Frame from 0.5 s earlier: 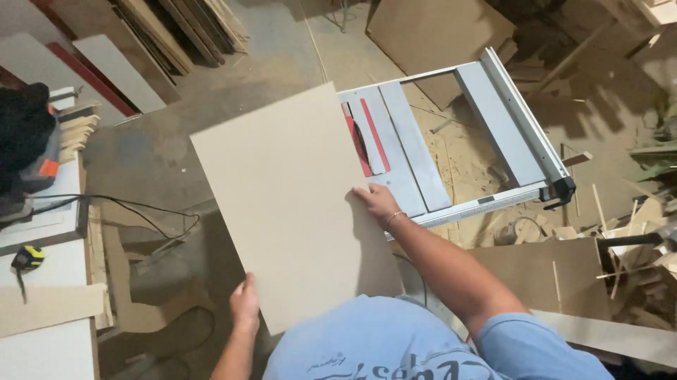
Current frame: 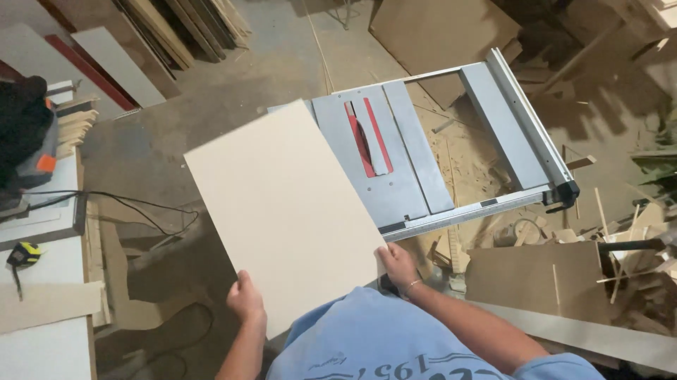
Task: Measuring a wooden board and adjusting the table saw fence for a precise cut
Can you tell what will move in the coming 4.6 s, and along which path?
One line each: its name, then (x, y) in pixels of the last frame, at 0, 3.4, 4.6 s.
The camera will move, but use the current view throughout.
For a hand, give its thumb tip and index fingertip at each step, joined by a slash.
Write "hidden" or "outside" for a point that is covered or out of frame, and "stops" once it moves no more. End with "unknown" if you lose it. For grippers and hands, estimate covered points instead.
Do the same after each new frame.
light wooden board: (284, 211) (282, 181) (289, 198)
yellow and black tape measure: (24, 254) (66, 222) (237, 287)
left hand: (241, 272)/(249, 293) (117, 228)/(99, 224) (256, 289)/(260, 287)
right hand: (381, 248)/(385, 260) (289, 248)/(294, 253) (370, 241)/(376, 240)

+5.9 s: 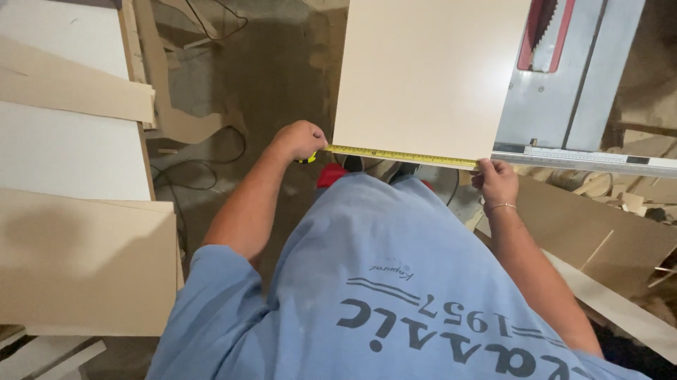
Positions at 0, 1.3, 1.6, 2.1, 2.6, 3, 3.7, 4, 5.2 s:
yellow and black tape measure: (307, 157) (324, 165) stops
left hand: (323, 146)/(323, 149) (340, 156)/(345, 156) (340, 156)/(343, 158) (339, 155)/(341, 159) (341, 153)/(342, 156) (342, 153)/(344, 153) (346, 151)/(345, 149) (346, 150)/(344, 148) (337, 151)/(338, 158)
right hand: (482, 159)/(482, 163) (496, 155)/(494, 162) (491, 156)/(489, 163) (494, 155)/(491, 165) stops

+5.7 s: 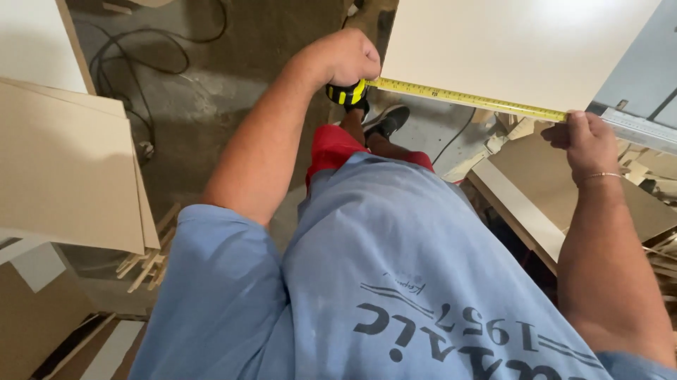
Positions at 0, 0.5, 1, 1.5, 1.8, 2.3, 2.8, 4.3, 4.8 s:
yellow and black tape measure: (346, 92) (348, 92) (349, 92) (348, 93) (349, 93) (349, 94) (344, 95) hidden (601, 197)
left hand: (366, 72)/(365, 82) (370, 73)/(372, 84) (373, 75)/(377, 83) (371, 77)/(376, 85) (372, 78)/(375, 87) (374, 78)/(378, 85) (368, 75)/(359, 82) (566, 152)/(548, 170) (643, 168)/(615, 182)
right hand: (574, 111)/(557, 120) (574, 111)/(558, 120) (574, 111)/(559, 117) (574, 112)/(558, 120) (573, 112)/(559, 119) (574, 112)/(558, 120) (570, 111)/(554, 123) outside outside

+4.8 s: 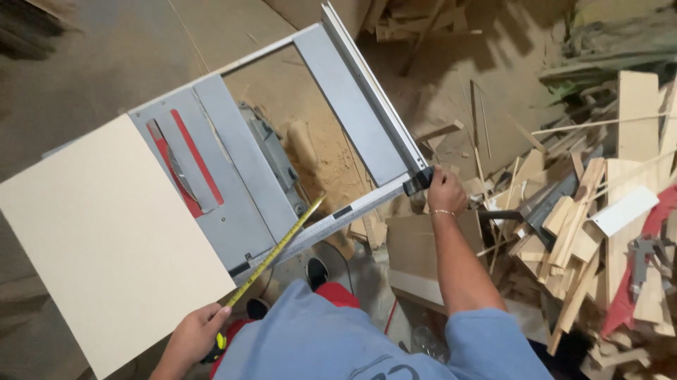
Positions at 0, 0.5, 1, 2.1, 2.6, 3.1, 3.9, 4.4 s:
yellow and black tape measure: (215, 346) (192, 364) (159, 330) (148, 296) stops
aluminium rip fence with black handle: (374, 95) (371, 99) (372, 109) (379, 177) stops
left hand: (227, 308)/(218, 329) (194, 327)/(196, 347) (141, 304)/(147, 319) (249, 285)/(232, 253) (224, 300)/(224, 263) (217, 295)/(224, 266) (235, 299)/(222, 265) (236, 302)/(224, 266)
right hand: (437, 167)/(439, 179) (404, 167)/(419, 166) (405, 171)/(418, 172) (337, 231)/(349, 229) (292, 244)/(293, 246) (293, 274)/(284, 271) (309, 236)/(293, 234) (358, 224)/(361, 226)

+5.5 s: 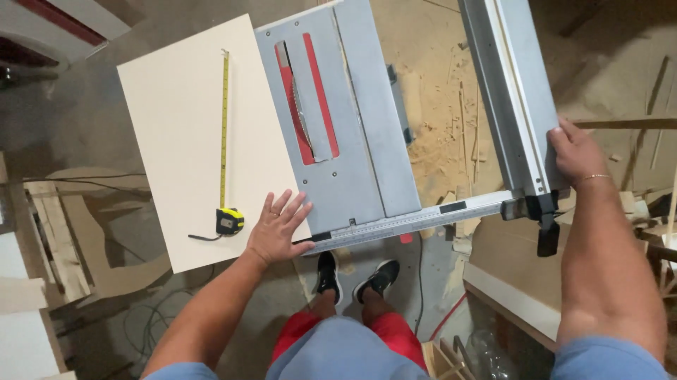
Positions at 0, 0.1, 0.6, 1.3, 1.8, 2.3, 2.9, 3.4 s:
aluminium rip fence with black handle: (506, 90) (501, 92) (475, 101) (472, 98) (475, 105) stops
grey sliding saw table extension: (532, 79) (527, 82) (502, 94) (499, 91) (507, 104) stops
right hand: (556, 130)/(549, 119) (548, 133)/(541, 120) (523, 137)/(518, 121) (522, 128)/(518, 135) (495, 193)/(482, 201) (403, 222)/(396, 220) (419, 203)/(407, 192) (458, 224)/(438, 203)

